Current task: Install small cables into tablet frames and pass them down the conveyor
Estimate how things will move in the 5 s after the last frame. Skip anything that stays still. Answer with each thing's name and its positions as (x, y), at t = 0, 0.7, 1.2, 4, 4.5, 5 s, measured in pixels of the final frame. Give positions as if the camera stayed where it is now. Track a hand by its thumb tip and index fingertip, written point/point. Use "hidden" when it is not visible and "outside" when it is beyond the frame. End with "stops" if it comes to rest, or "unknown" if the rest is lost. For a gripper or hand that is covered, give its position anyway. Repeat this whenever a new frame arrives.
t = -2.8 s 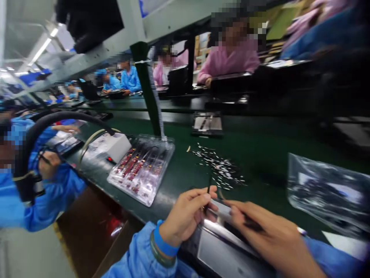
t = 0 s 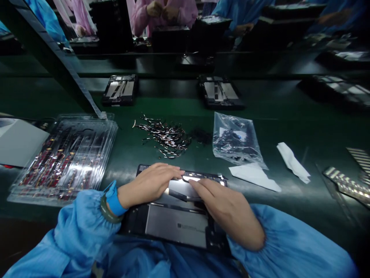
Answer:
black tablet frame with silver panel: (176, 208) (179, 208) (180, 207) hidden (95, 84) (95, 81)
left hand: (169, 179)/(184, 177) (169, 183)/(186, 181) (171, 183)/(185, 180) (141, 158)/(138, 144) (140, 160)/(143, 149) (144, 160)/(147, 151)
right hand: (205, 190)/(191, 183) (212, 192)/(199, 183) (214, 193)/(199, 183) unknown

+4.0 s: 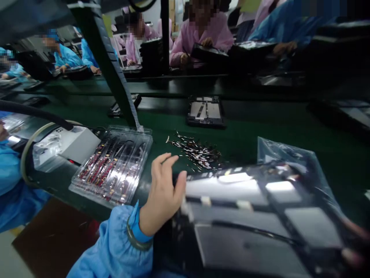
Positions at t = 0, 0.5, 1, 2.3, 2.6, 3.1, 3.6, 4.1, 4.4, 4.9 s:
black tablet frame with silver panel: (205, 110) (205, 110) hidden (245, 273) (242, 267) (247, 269) (249, 268) (249, 267) (250, 268) (262, 276)
black tweezers: hidden hidden hidden (358, 221) (341, 208) (332, 204) (321, 202) (323, 200) (321, 199) (343, 215)
left hand: (184, 174)/(180, 160) (178, 175)/(180, 164) (182, 176)/(183, 166) (206, 201)/(205, 188) (209, 207)/(208, 194) (210, 205)/(209, 197) (210, 205)/(207, 197) (209, 204)/(207, 198) (209, 204)/(207, 197) (218, 208)/(218, 196)

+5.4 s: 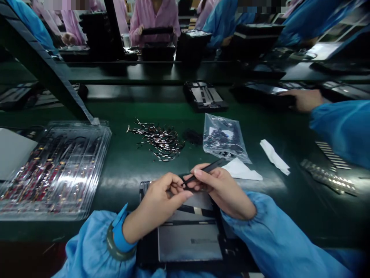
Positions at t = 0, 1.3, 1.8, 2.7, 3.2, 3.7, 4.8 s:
black tweezers: (205, 171) hidden hidden (174, 204) (192, 198) (179, 200) (221, 176)
small black flex cable: hidden hidden (68, 160) (163, 175) (163, 182) (166, 186) (200, 171)
left hand: (188, 192)/(183, 189) (71, 179)/(68, 168) (71, 161)/(71, 158) (165, 187)/(172, 190) (171, 187)/(175, 188) (160, 186)/(161, 184) unknown

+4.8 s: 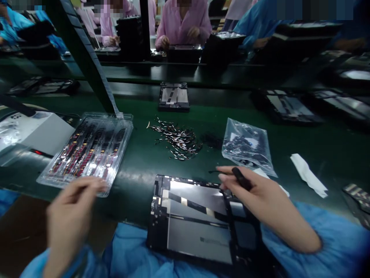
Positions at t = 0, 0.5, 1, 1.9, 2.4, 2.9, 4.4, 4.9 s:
black tablet frame with silver panel: (199, 222) (199, 222) (199, 222) (206, 214) (207, 215) (208, 216) (176, 163) (234, 214)
black tweezers: (242, 179) (200, 205) (199, 206) (201, 205) (202, 206) (268, 232) (277, 234) (286, 210)
small black flex cable: (219, 171) (202, 185) (201, 186) (207, 187) (208, 187) (212, 188) hidden hidden
right hand: (220, 175)/(215, 175) (216, 198)/(205, 187) (215, 197)/(204, 188) (233, 205)/(216, 194) (230, 203)/(216, 192) (264, 213)/(255, 197) (251, 224)/(235, 210) unknown

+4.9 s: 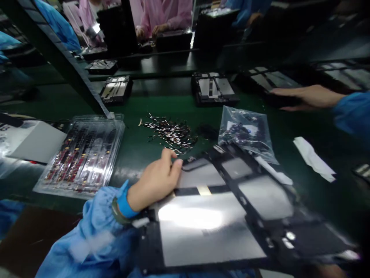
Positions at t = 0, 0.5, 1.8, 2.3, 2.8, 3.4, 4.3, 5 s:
black tablet frame with silver panel: (225, 212) (197, 161) (169, 102) (109, 86) stops
black tablet frame with silver panel: (214, 87) (214, 87) (214, 87) hidden hidden (197, 203) stops
black tweezers: (284, 201) (294, 171) hidden hidden hidden (351, 173) (263, 154) (263, 152)
left hand: (180, 162)/(178, 163) (158, 154)/(159, 141) (132, 150)/(117, 131) (143, 155)/(139, 140) (152, 152)/(150, 140) (146, 169)/(154, 160) (160, 169)/(164, 166) (161, 170)/(165, 167)

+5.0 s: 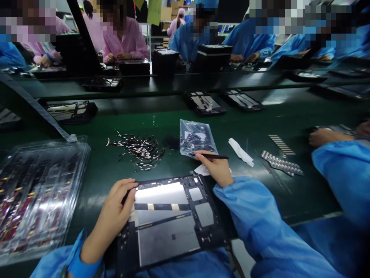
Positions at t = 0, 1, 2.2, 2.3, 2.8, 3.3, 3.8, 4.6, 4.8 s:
black tablet frame with silver panel: (169, 219) (154, 232) stops
black tweezers: (212, 156) (173, 176) (187, 172) (189, 171) (191, 172) (196, 172) (156, 208) (155, 215) (156, 210)
small black flex cable: hidden hidden hidden hidden (32, 195) (58, 177) (149, 180) (150, 185) (151, 187)
left hand: (134, 190)/(138, 186) (160, 201)/(155, 200) (37, 198)/(32, 195) (40, 196)/(36, 190) (35, 193)/(29, 190) (53, 188)/(57, 181) (143, 190)/(149, 188) (146, 194)/(154, 192) (145, 193)/(152, 192)
right hand: (196, 154)/(196, 154) (161, 176)/(164, 180) (170, 176)/(174, 178) (170, 176)/(173, 179) (171, 178)/(173, 180) (178, 172)/(174, 181) (155, 192)/(147, 186) (154, 198)/(145, 193) (157, 194)/(149, 189)

